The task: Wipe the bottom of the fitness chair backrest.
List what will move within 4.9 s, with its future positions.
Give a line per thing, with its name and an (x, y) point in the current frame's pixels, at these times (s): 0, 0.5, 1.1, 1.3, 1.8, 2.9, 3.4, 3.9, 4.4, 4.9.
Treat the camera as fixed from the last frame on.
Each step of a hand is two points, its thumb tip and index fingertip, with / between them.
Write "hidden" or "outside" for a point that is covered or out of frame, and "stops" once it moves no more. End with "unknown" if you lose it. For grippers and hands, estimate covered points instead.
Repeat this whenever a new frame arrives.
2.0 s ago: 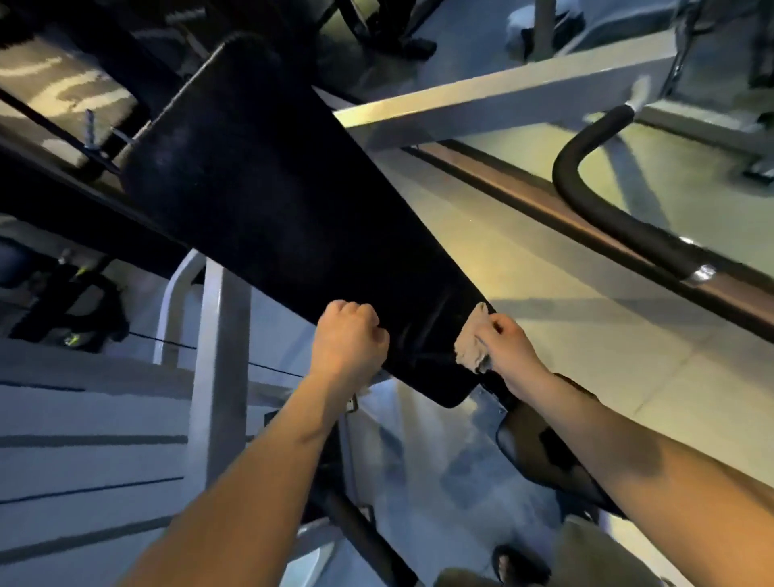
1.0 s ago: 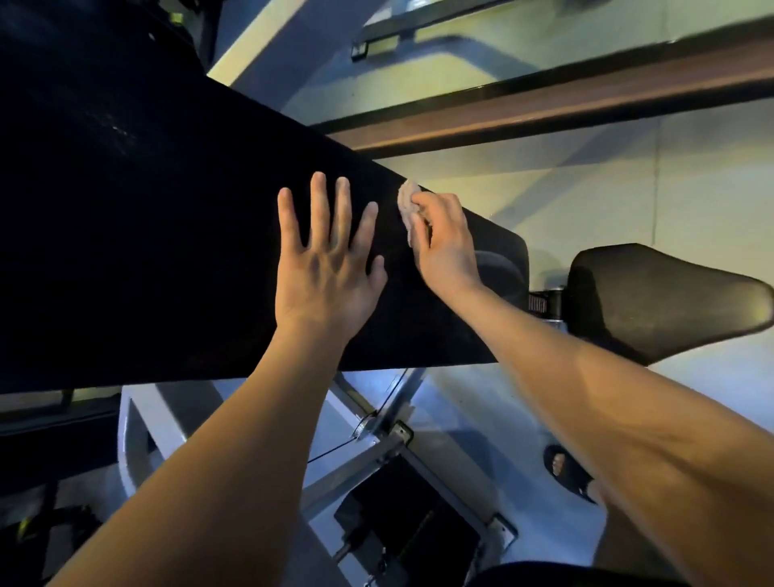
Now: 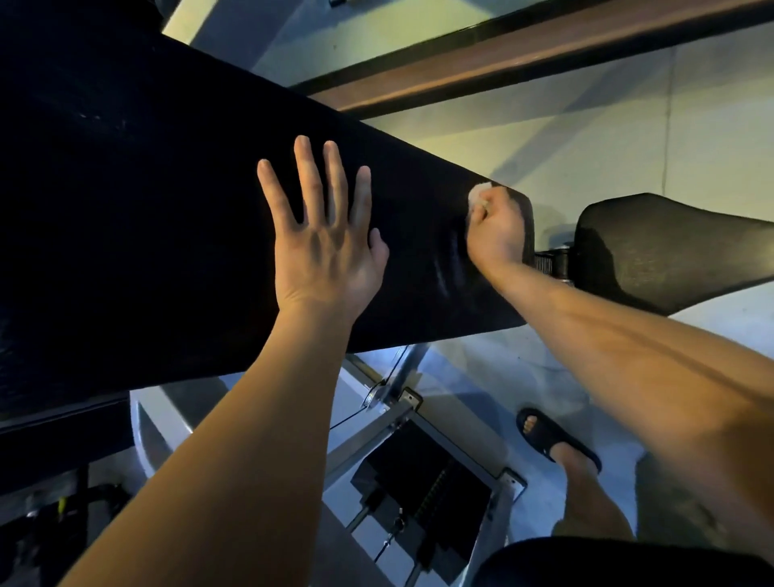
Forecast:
crumpled pale cleaning wipe: (479, 196) (424, 236) (466, 266) (435, 285) (460, 288) (450, 298) (474, 311) (488, 287) (476, 280) (501, 254)
left hand: (385, 227)/(364, 159) (385, 227)/(364, 160) (385, 225)/(365, 159) (386, 225)/(367, 156) (390, 224)/(370, 157) (428, 270)/(419, 220) (443, 281)/(440, 230) (462, 283)/(466, 235) (465, 281)/(470, 234) (469, 279)/(473, 232)
right hand: (488, 213)/(484, 210) (434, 249)/(434, 245) (480, 259)/(464, 266) (437, 291)/(440, 284) (470, 296)/(466, 291) (449, 319)/(449, 307) (478, 323)/(472, 315) (495, 300)/(492, 289) (481, 297)/(476, 287) (508, 267)/(504, 260)

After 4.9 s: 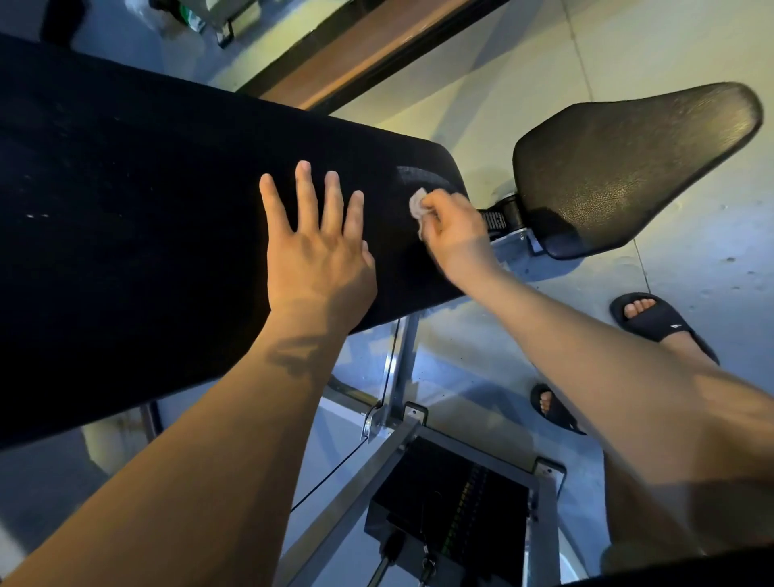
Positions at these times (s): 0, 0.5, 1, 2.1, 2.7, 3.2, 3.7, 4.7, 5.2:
crumpled pale cleaning wipe: (418, 206) (457, 256) (457, 237) (465, 186) (414, 167) (416, 203) (423, 216) (433, 224) (403, 143)
left hand: (371, 238)/(360, 180) (381, 235)/(365, 182) (386, 233)/(364, 178) (378, 172)/(352, 116) (381, 171)/(356, 116) (382, 172)/(356, 117) stops
right hand: (431, 219)/(424, 212) (464, 266)/(456, 262) (466, 244)/(465, 239) (475, 187)/(469, 183) (433, 184)/(420, 177) (437, 199)/(418, 201) (450, 208)/(432, 207) (424, 217)/(424, 215) (414, 142)/(411, 150)

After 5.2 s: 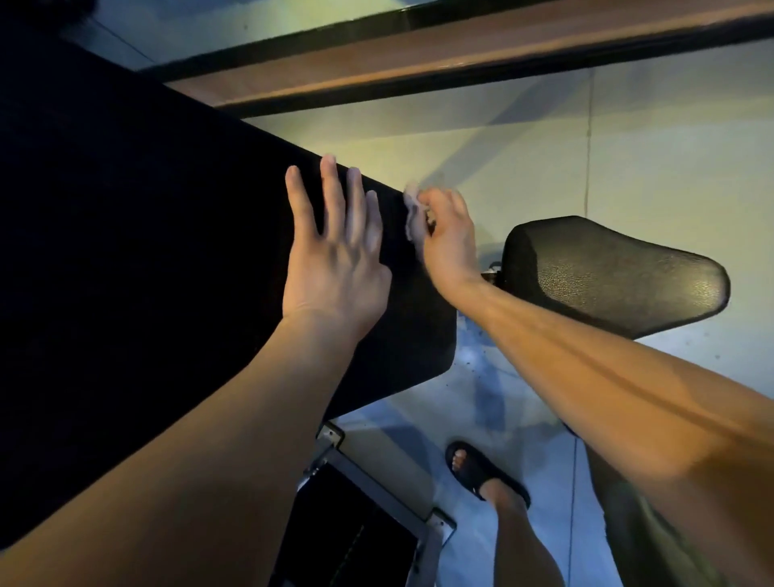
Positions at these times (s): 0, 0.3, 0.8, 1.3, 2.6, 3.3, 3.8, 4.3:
crumpled pale cleaning wipe: (414, 211) (443, 194) (338, 162) (367, 176) (425, 197) (464, 261) (469, 275) (465, 281)
left hand: (390, 255)/(375, 181) (389, 255)/(374, 179) (306, 181)/(238, 94) (319, 182)/(255, 122) (385, 196)/(338, 184) (394, 197)/(349, 183) (394, 201)/(351, 186) (395, 203)/(354, 190)
right hand: (426, 214)/(420, 220) (451, 191)/(443, 198) (355, 152)/(331, 160) (381, 176)/(371, 192) (435, 195)/(420, 198) (459, 228)/(459, 244) (475, 235)/(458, 260) (461, 272)/(453, 279)

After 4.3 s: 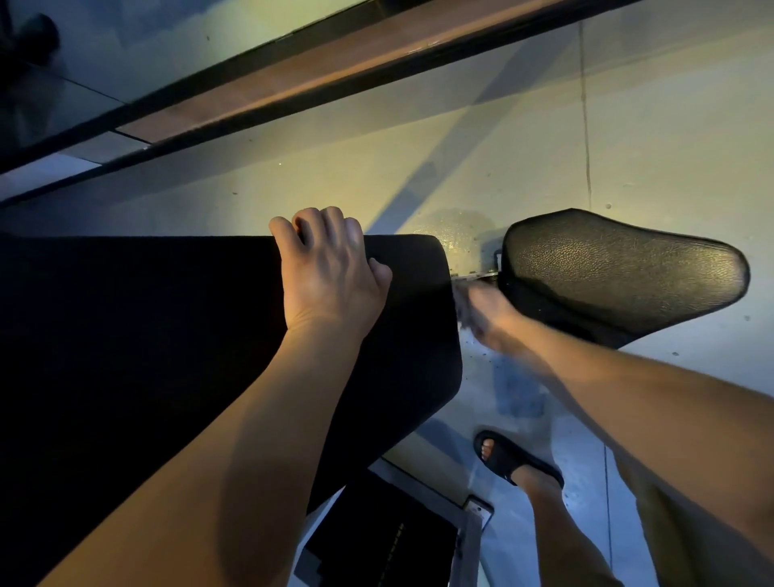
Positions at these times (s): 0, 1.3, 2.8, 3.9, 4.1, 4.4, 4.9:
crumpled pale cleaning wipe: (462, 303) (470, 374) (425, 446) (412, 457) (388, 486) (400, 476) (346, 538)
left hand: (370, 258)/(327, 249) (409, 351)/(401, 288) (328, 494)/(319, 410) (290, 508)/(281, 429) (229, 535)/(208, 444) (236, 529)/(204, 439) (230, 536)/(198, 444)
right hand: (457, 292)/(449, 303) (459, 362)/(457, 363) (428, 445)/(420, 436) (410, 459)/(416, 468) (381, 486)/(393, 510) (389, 483)/(400, 492) (336, 552)/(356, 558)

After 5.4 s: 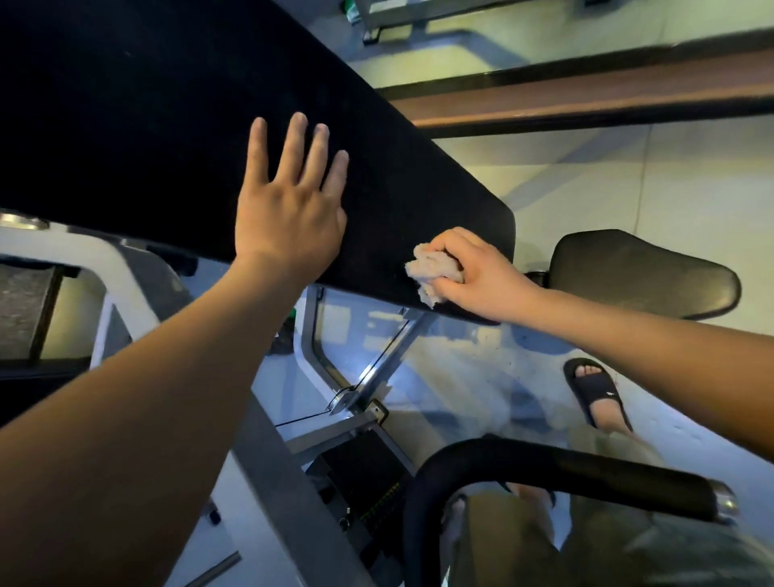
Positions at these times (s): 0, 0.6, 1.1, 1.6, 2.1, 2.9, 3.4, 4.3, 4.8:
crumpled pale cleaning wipe: (432, 272) (407, 262) (391, 215) (455, 236) (488, 249) (476, 195) (477, 175) (510, 234) (488, 203)
left hand: (341, 198)/(337, 144) (345, 202)/(339, 143) (343, 201)/(339, 141) (382, 182)/(379, 138) (415, 187)/(414, 141) (414, 192)/(413, 144) stops
right hand: (437, 281)/(429, 258) (415, 277)/(406, 262) (399, 237)/(392, 222) (455, 246)/(460, 237) (497, 239)/(496, 251) (487, 182)/(486, 203) (470, 174)/(477, 184) (518, 223)/(523, 230) (493, 195)/(500, 202)

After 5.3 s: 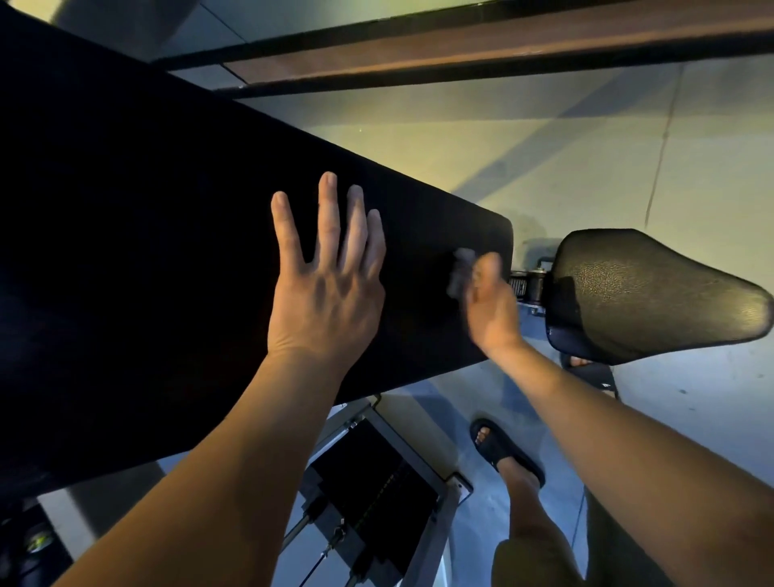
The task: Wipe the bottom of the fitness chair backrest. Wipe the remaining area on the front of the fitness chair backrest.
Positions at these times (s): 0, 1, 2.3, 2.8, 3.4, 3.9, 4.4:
crumpled pale cleaning wipe: (461, 274) (441, 369) (321, 463) (162, 143) (262, 171) (300, 215) (332, 230)
left hand: (378, 272)/(372, 202) (350, 408)/(333, 351) (264, 441)/(305, 414) (63, 493)/(32, 447) (146, 487)/(66, 418) stops
right hand: (473, 274)/(469, 277) (445, 363)/(423, 339) (314, 499)/(280, 425) (198, 157)/(161, 142) (279, 180)/(273, 169) (303, 194)/(326, 196) (326, 232)/(351, 245)

